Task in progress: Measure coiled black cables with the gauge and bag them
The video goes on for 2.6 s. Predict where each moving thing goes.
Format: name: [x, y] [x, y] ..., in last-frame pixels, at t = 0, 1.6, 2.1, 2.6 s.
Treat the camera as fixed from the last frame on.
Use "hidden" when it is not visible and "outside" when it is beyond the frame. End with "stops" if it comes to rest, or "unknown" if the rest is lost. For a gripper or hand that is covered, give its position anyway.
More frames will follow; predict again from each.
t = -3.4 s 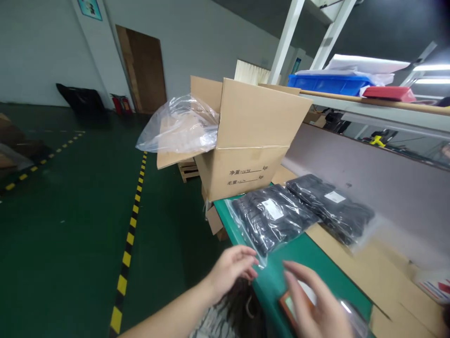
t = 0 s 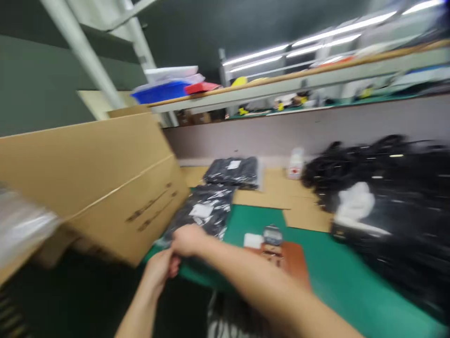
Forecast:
clear bag of black cables with white label: [200, 218] [191, 228] [188, 226] [187, 227]

